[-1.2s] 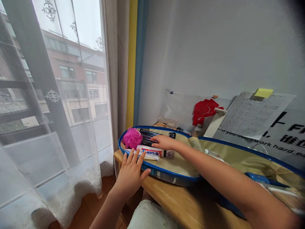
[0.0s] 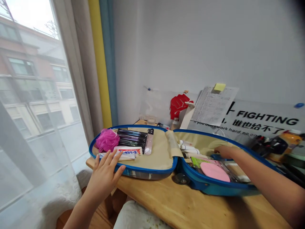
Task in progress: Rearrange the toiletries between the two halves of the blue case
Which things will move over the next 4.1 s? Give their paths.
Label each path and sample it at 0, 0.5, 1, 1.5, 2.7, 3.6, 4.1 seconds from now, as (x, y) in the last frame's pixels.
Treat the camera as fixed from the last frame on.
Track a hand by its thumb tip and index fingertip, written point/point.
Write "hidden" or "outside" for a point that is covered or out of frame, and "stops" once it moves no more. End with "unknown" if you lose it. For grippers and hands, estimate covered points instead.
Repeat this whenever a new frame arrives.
beige bandage roll: (195, 156) (195, 156) (195, 156) (193, 155) (140, 143) (124, 152) (124, 152)
right hand: (209, 142)/(209, 139) (205, 151)/(204, 151) (200, 160)/(203, 160) (199, 157)/(204, 160) (146, 140)/(149, 138) (141, 138)/(140, 140) (188, 145)/(188, 145)

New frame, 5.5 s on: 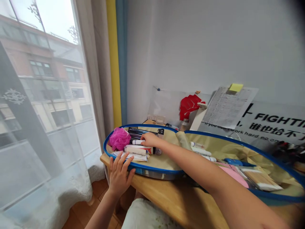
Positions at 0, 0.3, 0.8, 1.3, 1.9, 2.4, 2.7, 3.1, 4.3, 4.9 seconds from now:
white cosmetic tube: (202, 157) (202, 157) (202, 157) (201, 157) (176, 127) (139, 136) (138, 139) stops
small clear bottle with white cap: (203, 151) (203, 151) (203, 151) (203, 151) (203, 151) (203, 151) (203, 151) hidden (172, 128) (137, 135)
right hand: (139, 143)/(141, 140) (137, 143)/(139, 141) (196, 148)/(198, 147) (208, 158)/(207, 156) (181, 131)/(181, 129) (143, 138)/(144, 134) (141, 140)/(143, 136) (175, 122)/(175, 124) (176, 130)/(175, 127) (138, 136)/(140, 133)

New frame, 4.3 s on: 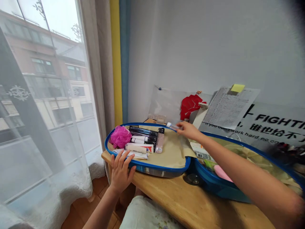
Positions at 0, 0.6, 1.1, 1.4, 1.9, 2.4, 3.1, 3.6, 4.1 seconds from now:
small clear bottle with white cap: (173, 127) (138, 133) stops
small slim white box: (198, 145) (198, 145) (198, 145) (198, 145) (198, 145) (197, 144) (190, 128) (169, 136) (160, 144)
right hand: (177, 130)/(175, 127) (139, 134)/(141, 132) (187, 121)/(185, 122) (209, 149)/(208, 149) (201, 147)/(198, 145) (196, 146)/(196, 144) (190, 129)/(189, 128) (170, 132)/(169, 131) (158, 138)/(156, 138)

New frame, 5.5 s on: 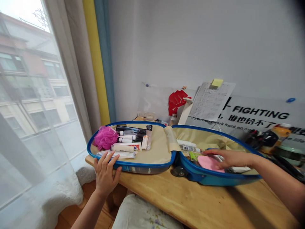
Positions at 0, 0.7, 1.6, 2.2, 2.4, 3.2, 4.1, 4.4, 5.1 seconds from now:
pink oval sponge: (210, 163) (196, 132) (145, 154) (149, 153) stops
green and pink razor packet: hidden (204, 157) (204, 157) (204, 157) (200, 157) (195, 131) (149, 137) stops
right hand: (215, 167)/(203, 157) (194, 123)/(190, 123) (147, 157)/(143, 158) (192, 143)/(190, 144) (206, 155)/(199, 154) (194, 130)/(196, 131) (148, 135)/(150, 137) (148, 136)/(150, 139) (185, 131)/(180, 130)

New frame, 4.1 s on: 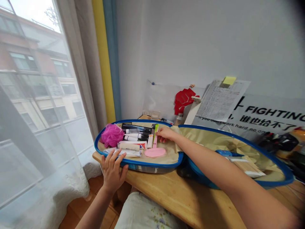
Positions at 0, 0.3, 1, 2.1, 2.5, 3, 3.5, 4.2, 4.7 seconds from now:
green and pink razor packet: (214, 158) (214, 158) (214, 158) (190, 124) (162, 132) (158, 136) (159, 139) stops
right hand: (154, 134)/(155, 137) (154, 135)/(156, 138) (193, 131)/(188, 130) (188, 122)/(191, 125) (158, 128)/(163, 131) (156, 132)/(160, 136) (160, 127)/(162, 131) (218, 164)/(212, 161) (215, 161)/(211, 159)

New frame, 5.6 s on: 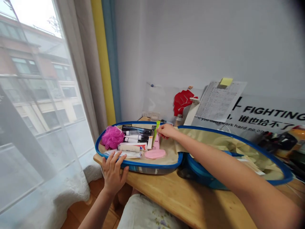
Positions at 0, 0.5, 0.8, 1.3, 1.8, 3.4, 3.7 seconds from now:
clear plastic box with white label: (215, 160) (215, 160) (215, 160) (215, 160) (215, 160) (213, 161) (201, 134)
right hand: (156, 130)/(160, 134) (153, 135)/(157, 136) (157, 128)/(162, 133) (208, 138)/(202, 138) (216, 153)/(209, 150) (225, 163)/(207, 154) (214, 137)/(201, 127)

